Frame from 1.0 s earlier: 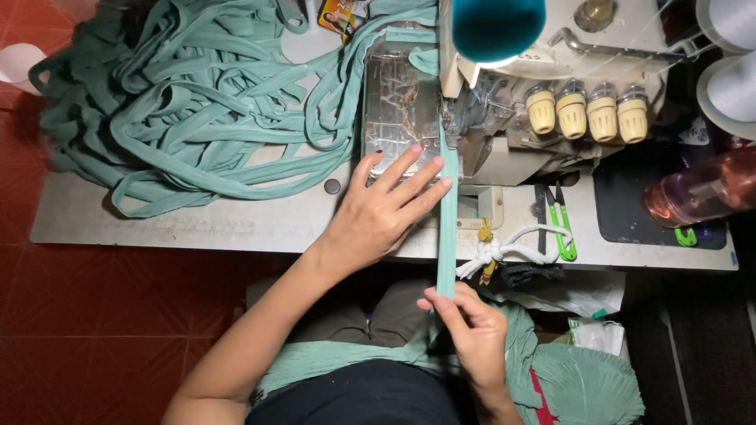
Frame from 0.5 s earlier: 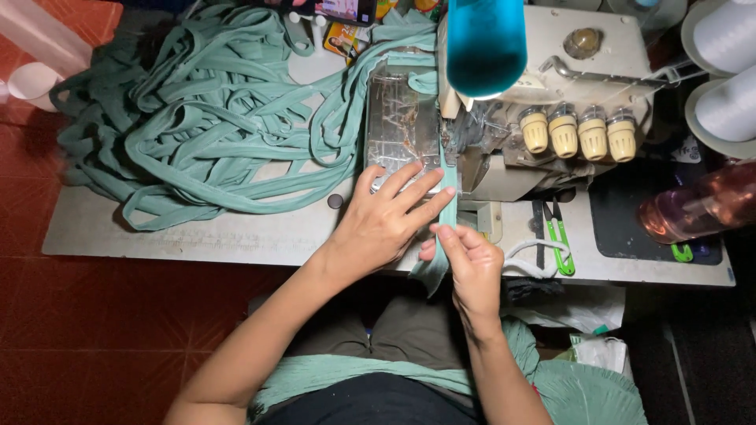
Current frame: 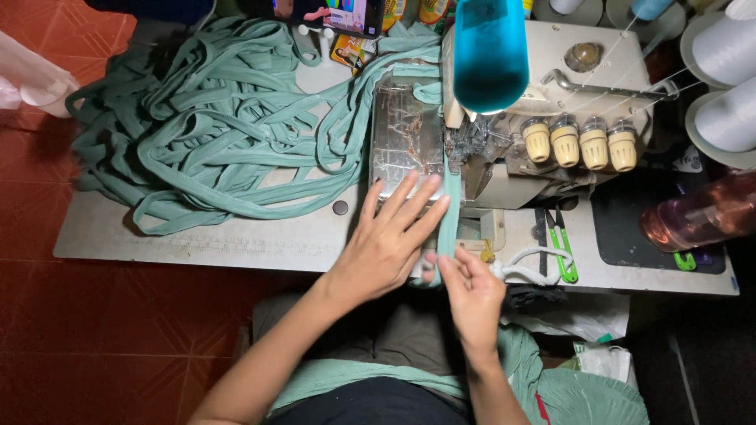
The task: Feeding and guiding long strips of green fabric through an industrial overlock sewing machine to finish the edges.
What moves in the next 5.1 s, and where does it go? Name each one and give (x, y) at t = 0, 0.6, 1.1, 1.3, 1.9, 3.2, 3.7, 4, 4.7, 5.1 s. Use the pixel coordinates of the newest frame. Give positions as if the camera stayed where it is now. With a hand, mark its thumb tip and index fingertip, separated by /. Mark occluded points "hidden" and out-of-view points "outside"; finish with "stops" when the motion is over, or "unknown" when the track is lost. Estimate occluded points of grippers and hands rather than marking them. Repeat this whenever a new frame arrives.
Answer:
green fabric strip: (450, 203) (448, 248) (446, 253) (446, 249) (458, 264) (452, 180) (411, 105) (407, 102) (391, 134) (391, 134)
bundle of green fabric strips: (360, 371) (360, 371) (360, 371) (360, 371) (360, 371) (360, 371) (360, 371) (360, 371) (334, 374) (334, 378)
left hand: (422, 235)/(447, 202) (421, 342)/(427, 312) (428, 360)/(432, 323) (427, 363)/(426, 319) (398, 239)/(429, 212) (431, 211)/(448, 200) (422, 201)/(451, 183) (443, 209)/(465, 171) unknown
right hand: (442, 259)/(444, 245) (431, 347)/(434, 347) (434, 356)/(435, 374) (433, 355)/(445, 348) (460, 408)/(455, 404) (445, 217)/(442, 217) (474, 181)/(464, 215) (478, 199)/(467, 231) (402, 372)/(404, 357) (399, 359)/(399, 353)

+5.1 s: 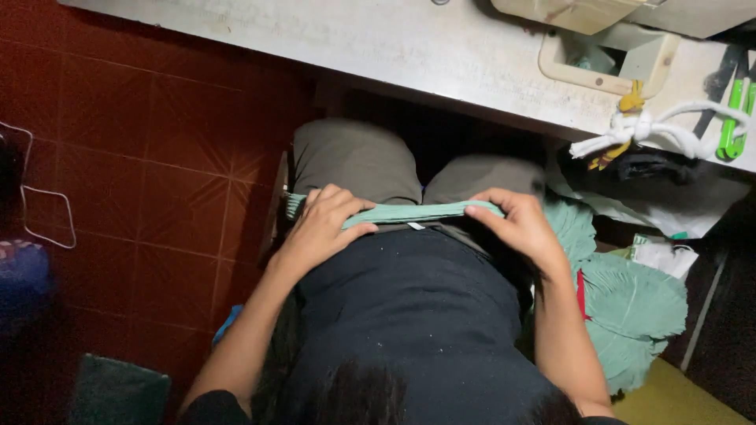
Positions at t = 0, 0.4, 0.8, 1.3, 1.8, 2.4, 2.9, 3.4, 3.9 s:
green fabric strip: hidden (416, 199) (414, 201) (433, 214) (488, 232) (628, 96) (694, 75) (691, 77) (628, 107)
bundle of green fabric strips: (402, 214) (392, 219) (389, 202) (318, 227) (354, 214) (422, 194) stops
left hand: (373, 228)/(370, 208) (358, 202)/(351, 196) (431, 194)/(416, 182) (296, 213)/(286, 210) (367, 218)/(362, 204) outside outside outside outside
right hand: (471, 211)/(470, 205) (487, 222)/(485, 220) (409, 205)/(413, 181) (328, 209)/(337, 209) (364, 225)/(362, 209) (632, 135)/(674, 90) (655, 125)/(686, 131) (693, 142)/(688, 153) (586, 177)/(609, 144)

